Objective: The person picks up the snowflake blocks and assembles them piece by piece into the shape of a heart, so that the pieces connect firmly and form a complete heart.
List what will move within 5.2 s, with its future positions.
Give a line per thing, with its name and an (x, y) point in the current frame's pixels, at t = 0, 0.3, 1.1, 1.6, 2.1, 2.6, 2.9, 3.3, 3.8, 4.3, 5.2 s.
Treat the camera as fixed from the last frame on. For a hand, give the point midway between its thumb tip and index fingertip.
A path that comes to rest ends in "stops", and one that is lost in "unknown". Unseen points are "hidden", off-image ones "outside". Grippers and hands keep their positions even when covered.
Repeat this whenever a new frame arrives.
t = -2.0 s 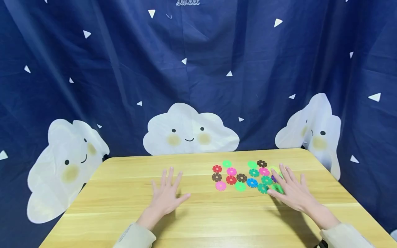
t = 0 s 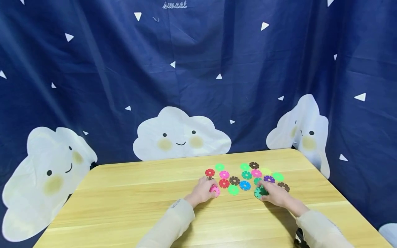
pink snowflake block: (215, 191) (216, 192) (230, 189) (232, 190) (229, 188) (228, 182) (227, 181) (221, 177) (217, 180) (220, 181) (220, 180)
teal snowflake block: (260, 193) (259, 193) (242, 187) (244, 188) (240, 185) (238, 181) (236, 181) (227, 184) (223, 187) stops
blue snowflake block: (245, 185) (245, 185) hidden hidden hidden hidden hidden hidden (244, 184) (246, 189) (236, 177)
left hand: (217, 193) (217, 193) (231, 186) (233, 187) (229, 187) (229, 179) (227, 180) (220, 176) stops
right hand: (258, 195) (257, 189) (242, 187) (242, 189) (237, 191) (236, 184) (234, 183) (238, 181) (245, 186) (246, 191) (237, 177)

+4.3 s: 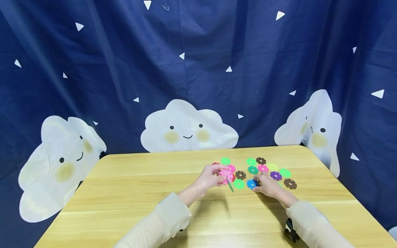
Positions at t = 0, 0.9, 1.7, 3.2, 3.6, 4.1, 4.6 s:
pink snowflake block: (226, 176) (227, 175) (230, 177) (229, 173) (228, 166) (234, 170) (232, 175)
teal snowflake block: (230, 185) (231, 185) (233, 187) (231, 184) (234, 173) (245, 169) (242, 172)
blue snowflake block: (252, 185) (243, 173) (242, 174) (238, 171) (233, 158) (233, 158) (230, 163)
left hand: (227, 174) (227, 173) (231, 174) (229, 170) (225, 163) (228, 165) (230, 161)
right hand: (252, 186) (244, 173) (242, 175) (239, 170) (239, 175) (248, 172) (246, 175)

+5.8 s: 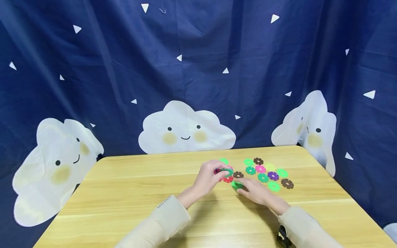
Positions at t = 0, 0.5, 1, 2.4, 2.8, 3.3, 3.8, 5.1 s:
pink snowflake block: (218, 171) (215, 171) (218, 173) hidden hidden hidden (225, 177) (222, 191)
teal snowflake block: (228, 172) (226, 172) (225, 170) (224, 174) (230, 174) (230, 167) (230, 168) (225, 183)
blue snowflake block: hidden hidden hidden (212, 163) (215, 163) (215, 158) (216, 162) (216, 190)
light green snowflake block: (236, 185) (238, 190) (238, 185) (233, 172) (236, 171) (236, 166) (237, 165) (228, 174)
left hand: (230, 173) (226, 170) (223, 168) (223, 171) (227, 172) (228, 166) (227, 168) (228, 171)
right hand: (234, 186) (237, 193) (236, 184) (232, 169) (235, 168) (236, 165) (239, 163) (231, 173)

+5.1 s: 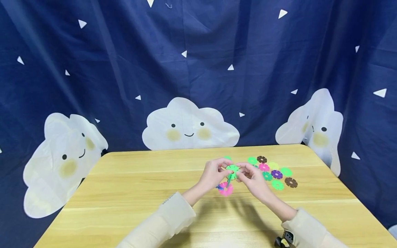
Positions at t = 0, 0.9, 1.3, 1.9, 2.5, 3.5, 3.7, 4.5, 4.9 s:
pink snowflake block: (226, 189) (219, 188) (220, 188) (220, 189) (220, 187) (226, 189) (227, 190) (234, 192) (233, 197)
blue snowflake block: (219, 187) (214, 186) (215, 187) (216, 186) (214, 185) (216, 186) (216, 187) (223, 192) (223, 201)
light green snowflake block: (232, 172) (228, 172) (229, 172) (230, 173) (227, 170) (229, 169) (230, 170) (231, 172) (226, 179)
brown snowflake block: hidden (241, 173) (242, 184) (244, 186) (245, 181) (241, 171) (240, 172) (242, 170) (238, 174)
right hand: (234, 170) (243, 179) (242, 183) (243, 189) (243, 181) (239, 173) (240, 174) (245, 172) (238, 176)

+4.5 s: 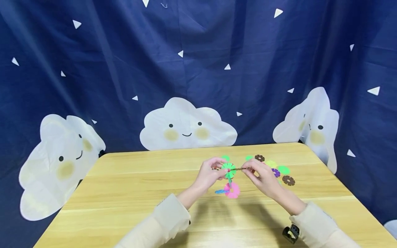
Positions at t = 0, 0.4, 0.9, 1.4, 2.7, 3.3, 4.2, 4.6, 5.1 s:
pink snowflake block: (232, 191) (231, 196) (221, 191) (217, 193) (215, 189) (214, 188) (214, 191) (214, 190) (219, 188)
teal snowflake block: (230, 180) (226, 187) (217, 182) (215, 184) (211, 181) (210, 180) (210, 181) (211, 180) (214, 179)
blue snowflake block: (221, 192) (220, 200) (211, 195) (207, 197) (206, 193) (205, 193) (204, 196) (203, 194) (209, 193)
light green snowflake block: (228, 171) (223, 178) (215, 171) (213, 173) (207, 170) (206, 170) (208, 171) (208, 169) (211, 171)
brown snowflake block: (239, 169) (235, 173) (222, 168) (219, 170) (215, 171) (216, 171) (217, 171) (217, 170) (217, 167)
red snowflake block: (230, 176) (230, 176) (230, 176) (229, 176) (233, 181) (230, 163) (226, 165) (225, 164) (225, 161)
left hand: (228, 168) (232, 169) (228, 170) (225, 172) (219, 166) (219, 167) (221, 170) (222, 168) (217, 159)
right hand: (242, 171) (236, 174) (231, 170) (228, 184) (232, 181) (230, 160) (224, 164) (224, 162) (228, 160)

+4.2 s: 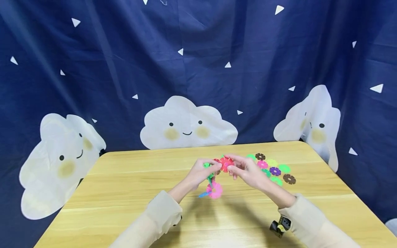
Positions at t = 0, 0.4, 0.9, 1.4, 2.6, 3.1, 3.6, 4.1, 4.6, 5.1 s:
pink snowflake block: (215, 190) (214, 189) (219, 187) (226, 189) (213, 189) (211, 190) stops
teal snowflake block: (210, 180) (211, 180) (215, 178) (219, 183) (205, 183) stops
blue snowflake block: (204, 195) (204, 193) (210, 192) (219, 197) (206, 198) (203, 199) stops
light green snowflake block: (208, 170) (209, 169) (212, 170) (213, 175) (201, 178) stops
brown snowflake block: (217, 170) (217, 169) (218, 166) (217, 171) (203, 172) stops
red snowflake block: (226, 164) (226, 163) (226, 160) (226, 163) (212, 163) stops
brown snowflake block: hidden hidden hidden hidden (215, 171) (215, 172) (216, 173) (218, 184) (222, 186) (227, 168)
left hand: (221, 169) (222, 167) (218, 158) (217, 158) (212, 159) stops
right hand: (224, 163) (225, 161) (228, 159) (230, 161) (224, 168) (216, 178) (216, 180) (217, 185) (223, 190) (225, 167)

